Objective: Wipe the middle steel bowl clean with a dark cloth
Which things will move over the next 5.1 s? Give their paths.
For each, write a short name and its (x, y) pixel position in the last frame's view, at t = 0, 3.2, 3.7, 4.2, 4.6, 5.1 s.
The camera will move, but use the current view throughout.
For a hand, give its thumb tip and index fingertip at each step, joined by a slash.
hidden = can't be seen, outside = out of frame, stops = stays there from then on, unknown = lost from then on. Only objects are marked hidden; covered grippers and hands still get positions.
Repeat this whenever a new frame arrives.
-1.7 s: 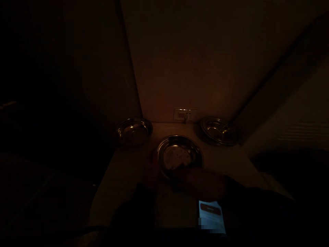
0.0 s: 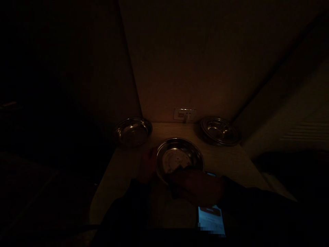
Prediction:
dark cloth: (178, 176) (171, 170) (179, 174) (186, 174) (188, 172) (169, 172)
left hand: (157, 147)/(163, 150) (156, 151)/(158, 147) (156, 153)/(159, 151) (158, 156)/(158, 148) (159, 151)/(161, 145) (158, 158)/(155, 152)
right hand: (175, 190)/(169, 186) (167, 186)/(160, 177) (174, 186)/(170, 180) (179, 190)/(172, 184) (185, 191)/(177, 185) (170, 185)/(164, 177)

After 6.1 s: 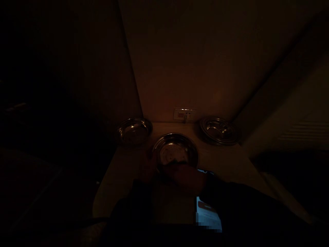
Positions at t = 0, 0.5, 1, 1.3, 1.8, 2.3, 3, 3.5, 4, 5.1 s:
dark cloth: (171, 169) (170, 167) (177, 169) (170, 168) (185, 167) (190, 152) (174, 146) (175, 146) hidden hidden
right hand: (169, 181)/(164, 175) (171, 176)/(166, 172) (178, 184)/(171, 180) (170, 180)/(162, 172) (182, 183)/(175, 178) (191, 151)/(185, 152) (178, 144)/(173, 139) (181, 154)/(170, 148) unknown

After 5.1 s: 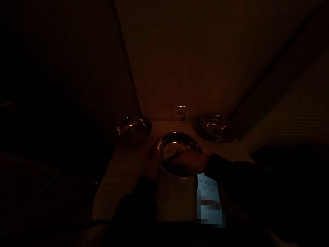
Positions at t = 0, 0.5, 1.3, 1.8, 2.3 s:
dark cloth: hidden (176, 146) (170, 155) (172, 148) (171, 160)

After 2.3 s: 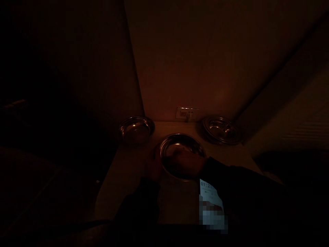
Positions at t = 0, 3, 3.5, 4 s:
dark cloth: (173, 163) (188, 164) (180, 164) (159, 153)
left hand: (158, 146)/(163, 145) (160, 146)/(163, 145) (159, 146)/(164, 145) (147, 145)/(162, 148)
right hand: (173, 166)/(167, 165) (190, 163)/(187, 165) (180, 163)/(176, 163) (161, 163)/(153, 157)

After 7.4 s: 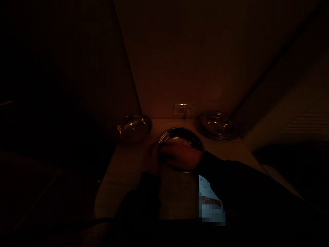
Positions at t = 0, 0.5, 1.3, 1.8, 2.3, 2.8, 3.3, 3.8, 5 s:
dark cloth: (164, 151) (169, 156) (168, 167) (182, 168) (189, 160) (189, 159) (195, 144) (162, 133) (174, 138)
left hand: (158, 144)/(163, 141) (161, 144)/(162, 142) (158, 143)/(159, 142) (156, 142)/(157, 138) (154, 142)/(156, 138) (153, 142)/(155, 138) (154, 141)/(156, 137) (154, 142)/(155, 137) (156, 141)/(159, 138)
right hand: (168, 160)/(161, 159) (166, 160)/(158, 155) (172, 173)/(167, 171) (183, 174)/(176, 171) (196, 171)/(183, 165) (196, 165)/(186, 158) (197, 147)/(189, 141) (165, 133)/(157, 132) (179, 138)/(174, 136)

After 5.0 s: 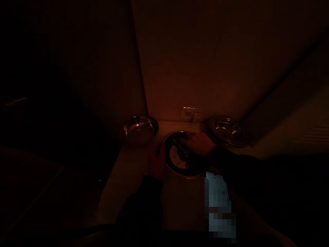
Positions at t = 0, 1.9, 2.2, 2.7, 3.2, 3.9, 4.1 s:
dark cloth: (181, 142) (172, 158) (178, 143) (169, 149) (165, 149) (167, 147) (169, 153)
left hand: (163, 144)/(165, 142) (162, 144)/(167, 144) (162, 144)/(166, 143) (157, 144)/(163, 145) (154, 146)/(162, 144) (158, 145)/(163, 144) (159, 146)/(164, 145)
right hand: (187, 142)/(180, 140) (176, 156)/(167, 152) (178, 144)/(175, 136) (169, 152)/(163, 144) (162, 150)/(162, 145) (166, 149)/(165, 142) (166, 154)/(162, 148)

